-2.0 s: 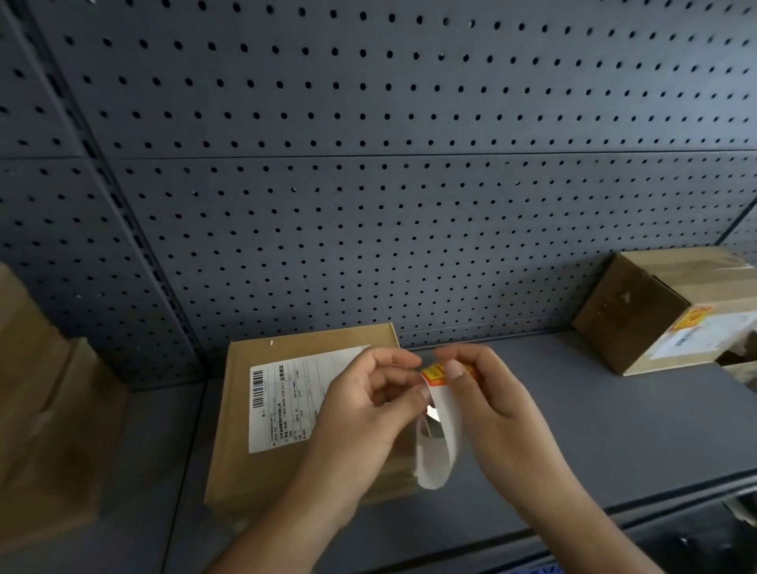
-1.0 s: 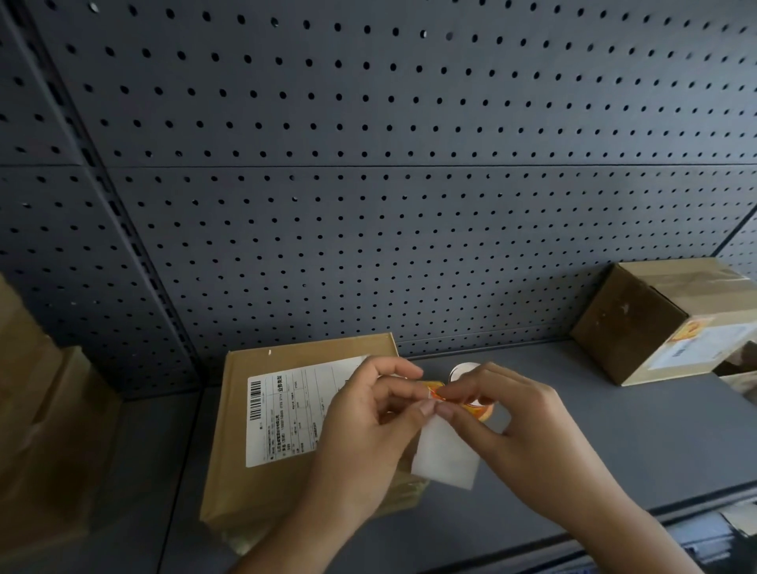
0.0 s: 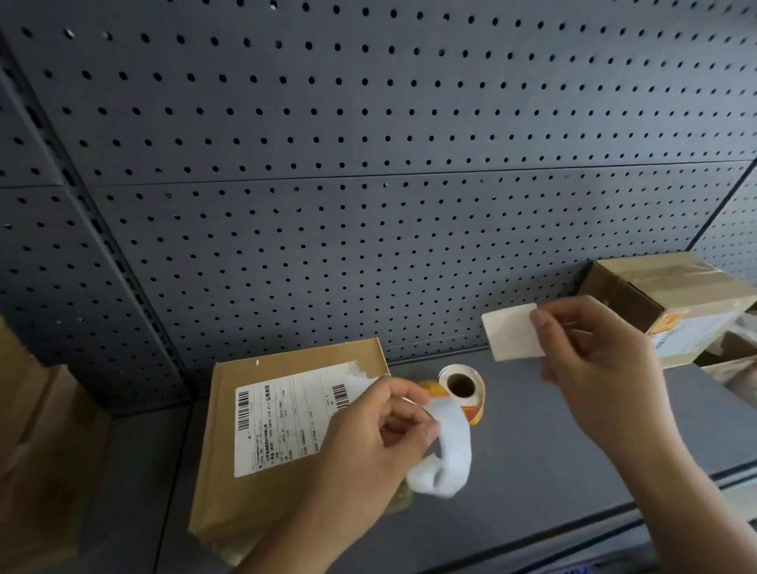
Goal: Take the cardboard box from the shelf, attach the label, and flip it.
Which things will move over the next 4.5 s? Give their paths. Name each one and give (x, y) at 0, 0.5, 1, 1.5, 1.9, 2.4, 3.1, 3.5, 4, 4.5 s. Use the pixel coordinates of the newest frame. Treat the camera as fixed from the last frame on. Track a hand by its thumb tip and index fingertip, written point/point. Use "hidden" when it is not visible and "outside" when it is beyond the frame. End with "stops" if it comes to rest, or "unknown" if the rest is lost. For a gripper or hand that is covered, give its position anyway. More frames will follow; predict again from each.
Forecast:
cardboard box with red MAKEUP print: (296, 444) (296, 444) (296, 444) (296, 444) (296, 444) (296, 444) (296, 444) (296, 444) (303, 442) (301, 413)
roll of yellow fragile stickers: (459, 396) (385, 389) stops
yellow and red fragile sticker: (512, 333) (373, 362) (250, 391) (236, 372) (239, 378) (233, 380) (244, 381) (245, 381) (242, 381) (225, 360)
left hand: (432, 425)/(431, 408) (351, 373)/(387, 375) (235, 389)/(254, 384) (225, 365)/(228, 390) (229, 369)/(220, 393) (230, 369)/(207, 396) (222, 362)/(234, 365) (220, 362)/(236, 365) (204, 375)/(194, 370) (247, 438)/(228, 385)
right hand: (538, 316)/(534, 327) (369, 397)/(368, 397) (275, 380)/(259, 380) (249, 360)/(244, 364) (256, 365)/(250, 369) (247, 369)/(248, 368) (252, 354)/(269, 363) (255, 352)/(270, 362) (352, 348)/(366, 319) (356, 402)/(367, 358)

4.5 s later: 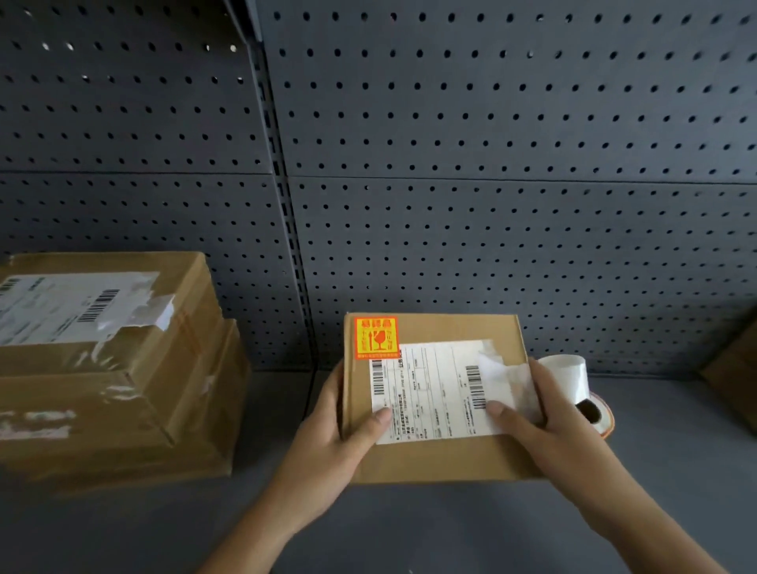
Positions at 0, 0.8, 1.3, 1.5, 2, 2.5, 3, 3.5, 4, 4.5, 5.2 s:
cardboard box with red MAKEUP print: (440, 399) (434, 399) (421, 400) (434, 406) (441, 403) (444, 407) (442, 402) (446, 400) (436, 432) (430, 421) (444, 416)
roll of yellow fragile stickers: (582, 402) (582, 402) (582, 402) (582, 402) (582, 402) (582, 402) (582, 402) (582, 402) (582, 402) (582, 402) (580, 419)
yellow and red fragile sticker: (376, 337) (365, 417) (345, 398) (347, 365) hidden hidden hidden hidden hidden hidden hidden
left hand: (390, 411)/(373, 360) (363, 459)/(326, 424) (381, 481)/(371, 424) (369, 449)/(372, 406) (381, 450)/(376, 390) (416, 496)/(378, 417) (340, 421)/(341, 406) (365, 431)/(352, 387) (349, 405)/(357, 383) (357, 381)/(364, 395) (386, 385)/(387, 368)
right hand: (489, 401)/(502, 361) (551, 415)/(539, 381) (533, 351)/(500, 354) (561, 391)/(520, 391) (562, 402)/(522, 403) (489, 306)/(466, 322) (561, 404)/(530, 405) (508, 469)/(533, 381) (530, 399)/(507, 387) (502, 385)/(489, 391) (581, 376)/(576, 351)

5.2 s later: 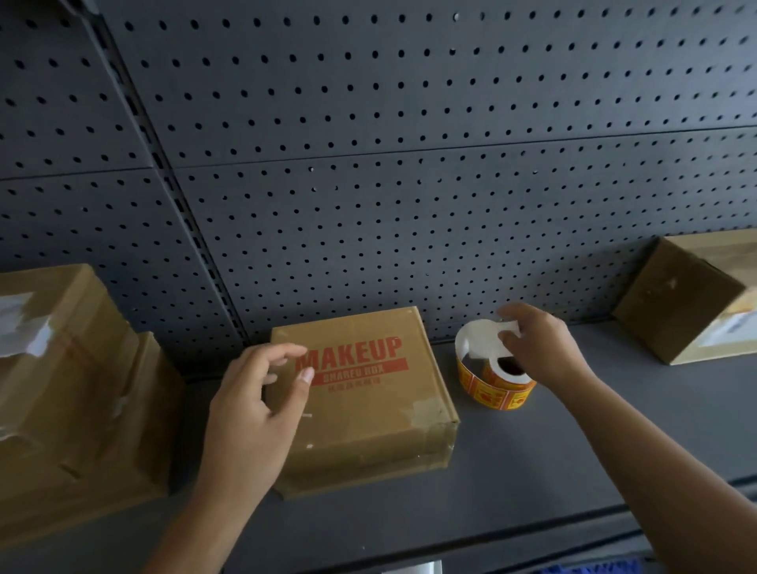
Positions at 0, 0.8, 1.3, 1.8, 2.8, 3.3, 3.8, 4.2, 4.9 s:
roll of yellow fragile stickers: (497, 373) (531, 369) (506, 346) (498, 353) (511, 368) (513, 368) (486, 360) (512, 373) (511, 367)
yellow and red fragile sticker: hidden (480, 351) (448, 339) (446, 337) (488, 339) (499, 351) (539, 335) (544, 306) (361, 338)
left hand: (308, 374)/(307, 356) (487, 358)/(470, 297) (447, 328)/(449, 319) (445, 330)/(467, 334) (467, 350)/(478, 348) (492, 365)/(507, 359) (496, 386)/(504, 375) (514, 382)/(515, 377) (347, 335)/(361, 335)
right hand: (505, 333)/(500, 311) (494, 310)/(482, 314) (470, 344)/(466, 313) (458, 355)/(451, 335) (502, 351)/(495, 316) (513, 364)/(507, 354) (557, 325)/(557, 329) (573, 296)/(575, 301) (382, 350)/(374, 335)

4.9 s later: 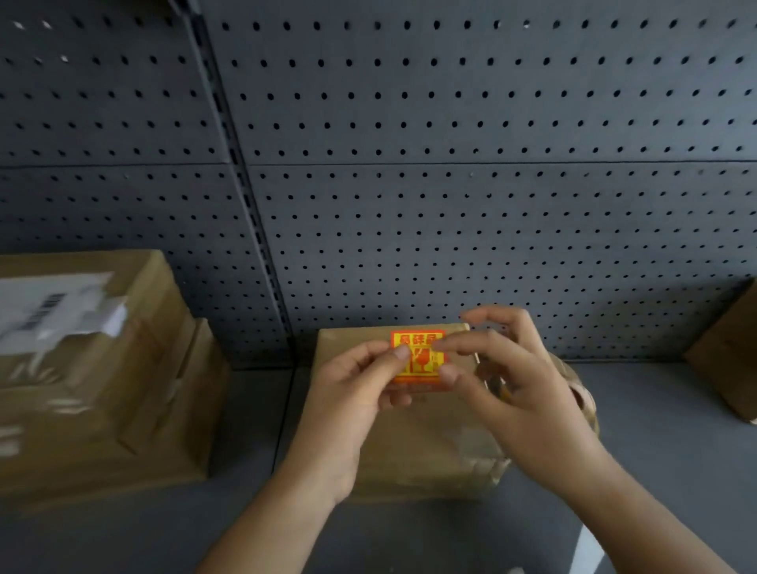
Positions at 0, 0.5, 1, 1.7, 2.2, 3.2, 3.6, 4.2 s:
cardboard box with red MAKEUP print: (412, 420) (412, 420) (412, 420) (412, 420) (412, 420) (423, 381) (582, 377) outside
yellow and red fragile sticker: (419, 356) (352, 342) (340, 345) (344, 344) (345, 344) (352, 310) (484, 277) outside
left hand: (403, 351)/(416, 352) (341, 333)/(351, 330) (330, 335)/(326, 316) (331, 330)/(330, 318) (316, 328)/(333, 328) (374, 390)/(357, 343) (518, 408)/(478, 314) outside
right hand: (444, 374)/(435, 357) (361, 330)/(354, 334) (346, 329)/(340, 329) (347, 330)/(362, 315) (372, 320)/(366, 328) (477, 412)/(478, 363) (653, 432)/(665, 347) outside

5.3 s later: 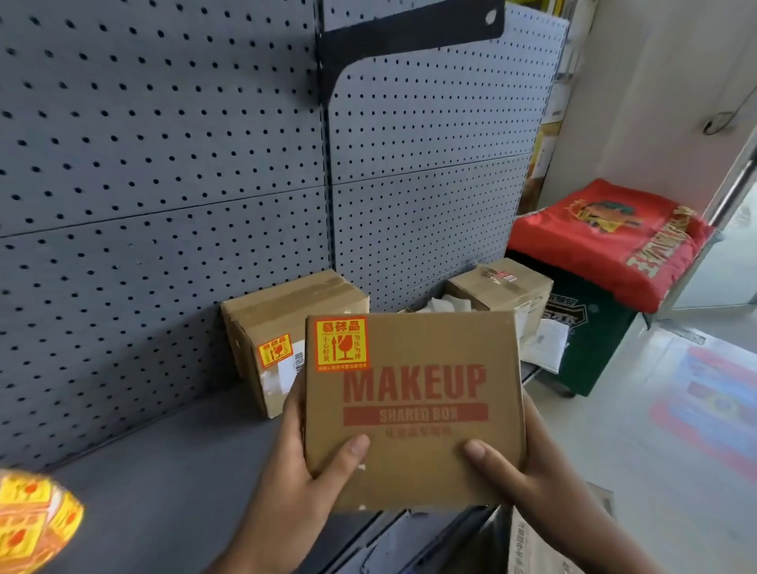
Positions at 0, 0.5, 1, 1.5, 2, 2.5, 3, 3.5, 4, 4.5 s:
cardboard box with red MAKEUP print: (414, 409) (399, 379) (374, 385) (333, 388) (330, 388) (332, 374) stops
yellow and red fragile sticker: (341, 343) (328, 312) (325, 360) (308, 411) (305, 422) (316, 412) (316, 412) hidden hidden hidden
left hand: (369, 442)/(331, 364) (369, 393)/(302, 332) (379, 419)/(301, 376) (342, 436)/(279, 409) (338, 441)/(273, 424) (323, 467)/(240, 433) outside unknown
right hand: (468, 448)/(481, 370) (432, 383)/(436, 320) (444, 382)/(434, 318) (396, 411)/(387, 351) (388, 410)/(384, 362) (416, 417)/(398, 377) (275, 535)/(229, 462) outside unknown

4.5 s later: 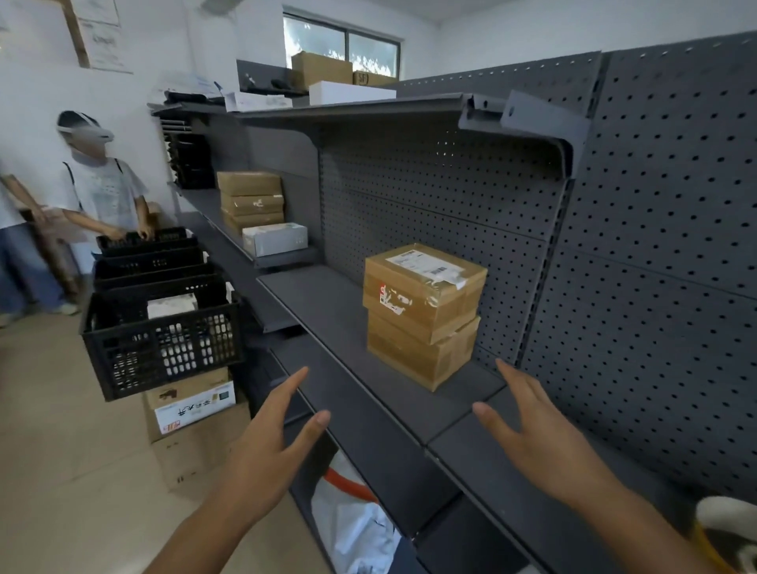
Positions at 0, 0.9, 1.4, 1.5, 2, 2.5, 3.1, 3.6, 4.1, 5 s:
roll of yellow fragile stickers: (727, 535) (727, 535) (727, 535) (727, 535) (727, 535) (727, 535) (727, 535) outside (731, 512) (744, 515)
cardboard box with shipping label and torn red sticker: (423, 291) (423, 291) (415, 281) (415, 282) (472, 310) (565, 391) (576, 401) (586, 383) stops
yellow and red fragile sticker: hidden hidden hidden hidden hidden hidden hidden outside (752, 515) (711, 482)
left hand: (323, 415)/(306, 363) (353, 250)/(358, 261) (385, 248)/(391, 265) (386, 251)/(393, 266) (439, 275)/(451, 278) (520, 365)/(527, 364) (527, 394)/(526, 387) (581, 443)/(599, 435) (693, 493)/(704, 482) (704, 498)/(705, 472)
right hand: (477, 398)/(500, 350) (450, 271)/(481, 272) (432, 263)/(459, 278) (436, 271)/(448, 280) (522, 324)/(526, 322) (625, 427)/(631, 414) (637, 454)/(651, 451) outside outside (721, 503)/(717, 511)

